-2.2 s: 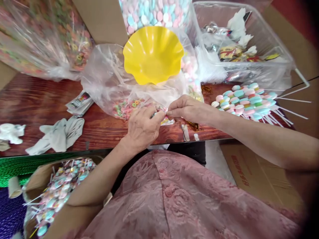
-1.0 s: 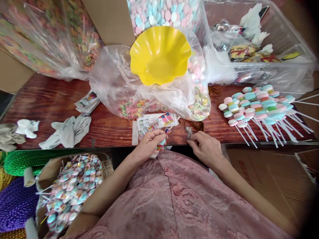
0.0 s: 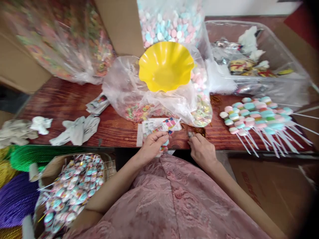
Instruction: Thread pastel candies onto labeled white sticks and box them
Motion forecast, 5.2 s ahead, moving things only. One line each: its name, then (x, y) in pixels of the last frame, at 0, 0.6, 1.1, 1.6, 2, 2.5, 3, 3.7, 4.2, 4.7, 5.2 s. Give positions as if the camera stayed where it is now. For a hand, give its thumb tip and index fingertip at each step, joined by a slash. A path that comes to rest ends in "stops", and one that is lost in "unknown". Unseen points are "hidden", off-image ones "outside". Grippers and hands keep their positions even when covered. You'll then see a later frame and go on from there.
wrapped pastel candy skewer: (164, 143) (165, 125) (170, 124) (166, 155) (165, 162) (165, 126) (151, 124) hidden hidden hidden hidden
pastel candy skewer: hidden hidden hidden hidden hidden hidden hidden hidden (242, 128) (237, 129) (225, 117)
left hand: (173, 136)/(171, 140) (170, 130)/(173, 134) (173, 127)/(169, 136) (181, 154)/(175, 157) (179, 173)/(176, 170) (179, 157)/(170, 153) (151, 132)/(156, 118) (144, 142)/(144, 138) (160, 128)/(163, 127) (159, 126)/(160, 128) (157, 124)/(158, 128)
right hand: (192, 142)/(192, 146) (174, 130)/(165, 121) (174, 134)/(175, 135) (186, 150)/(180, 153) (184, 163)/(180, 164) (171, 120)/(169, 127) (153, 132)/(146, 129) (171, 150)/(166, 152) (249, 134)/(245, 133) (245, 132)/(244, 136) (229, 133)/(232, 130)

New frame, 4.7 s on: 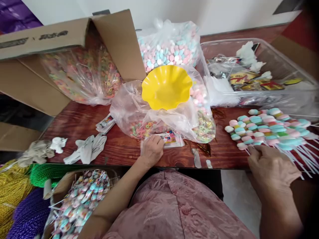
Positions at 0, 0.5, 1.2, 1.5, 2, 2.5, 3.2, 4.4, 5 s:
pastel candy skewer: (244, 144) (225, 134) (187, 144) (185, 149) (184, 149) (188, 152) (187, 150) (185, 154) (178, 151)
clear printed candy wrapper: (168, 139) (168, 139) (165, 141) (166, 141) (168, 142) (169, 142) (168, 142) (169, 144) (168, 146)
left hand: (160, 142)/(161, 144) (158, 141)/(159, 145) (160, 143)/(158, 145) (161, 143)/(160, 144) (162, 144)/(163, 146) (164, 145)/(165, 146) (164, 146)/(166, 147) (166, 147)/(168, 148) (168, 151)/(172, 144)
right hand: (253, 147)/(253, 152) (232, 152)/(234, 149) (205, 153)/(202, 152) (205, 157)/(201, 156) (210, 158)/(202, 155) (217, 165)/(206, 163) (215, 164)/(205, 160) (209, 160)/(202, 162) (201, 157)/(198, 157)

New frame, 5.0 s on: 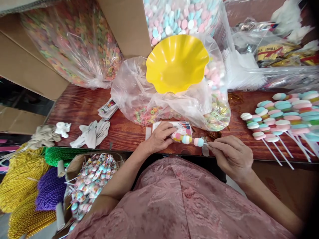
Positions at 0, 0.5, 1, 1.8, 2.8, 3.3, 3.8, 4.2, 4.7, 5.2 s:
pastel candy skewer: (186, 139) (183, 138) (187, 143) (186, 141) (182, 139) (175, 139) (173, 127) (178, 134) (166, 148) (163, 144)
clear printed candy wrapper: (173, 133) (176, 134) (181, 141) (184, 141) (182, 139) (175, 139) (173, 127) (178, 134) (166, 148) (163, 144)
left hand: (175, 139)/(179, 131) (173, 137)/(174, 135) (190, 154)/(183, 148) (191, 154)/(191, 136) (186, 140)/(179, 141) (180, 137)/(183, 136) unknown
right hand: (212, 145)/(209, 146) (214, 144)/(204, 143) (221, 143)/(214, 147) (197, 143)/(193, 146) (197, 138)/(193, 142) (194, 126)/(191, 131) (181, 125)/(180, 126) (180, 124)/(174, 124) (184, 126)/(172, 122) (177, 128)/(172, 131)

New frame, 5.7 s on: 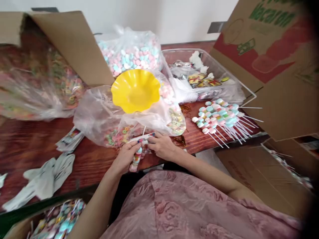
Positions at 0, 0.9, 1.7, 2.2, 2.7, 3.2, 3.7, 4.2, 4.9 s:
pastel candy skewer: (137, 157) (153, 154) (147, 149) (149, 149) (152, 147) (149, 150) (150, 160) (152, 156) (146, 166)
clear printed candy wrapper: (137, 157) (153, 154) (147, 149) (149, 149) (152, 147) (149, 150) (150, 160) (152, 156) (146, 166)
gold twist tie: hidden hidden (155, 153) (155, 149) (154, 148) (153, 147) (157, 157) (157, 156) (151, 154)
left hand: (145, 145)/(143, 147) (159, 146)/(158, 149) (151, 147)/(156, 151) (150, 152)/(157, 149) (154, 150)/(159, 151) (151, 144)/(151, 150) (156, 150)/(154, 155) (157, 153)/(154, 162) (154, 153)/(154, 157)
right hand: (153, 148)/(151, 149) (198, 129)/(195, 130) (154, 150)/(144, 148) (153, 149)/(150, 149) unknown

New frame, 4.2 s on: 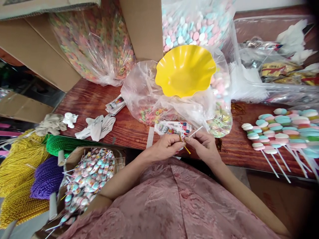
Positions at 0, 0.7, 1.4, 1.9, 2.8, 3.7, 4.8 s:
pastel candy skewer: (179, 145) (172, 152) (181, 141) (180, 142) (176, 149) (168, 161) (175, 133)
clear printed candy wrapper: (179, 145) (172, 152) (181, 141) (180, 142) (176, 149) (168, 161) (175, 133)
gold twist tie: (186, 147) (180, 143) (186, 143) (184, 141) hidden hidden hidden
left hand: (187, 144)/(180, 151) (185, 144)/(181, 147) (186, 140)/(181, 147) (189, 136)/(186, 140) (187, 144)/(180, 148) (177, 169)/(180, 164) (178, 130)/(183, 122)
right hand: (185, 139)/(187, 142) (198, 140)/(207, 127) (186, 134)/(190, 141) (186, 140)/(185, 141) (189, 146)/(183, 150) (180, 161)/(177, 162) (179, 126)/(178, 130)

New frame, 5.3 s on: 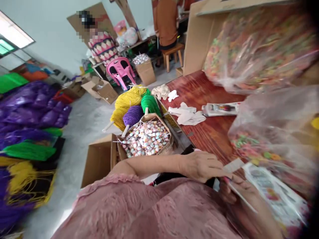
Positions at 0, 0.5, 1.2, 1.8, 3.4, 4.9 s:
clear printed candy wrapper: (274, 196) (274, 196) (274, 196) (274, 196) (291, 202) (310, 215)
right hand: (228, 180)/(226, 182) (262, 218)/(250, 210) unknown

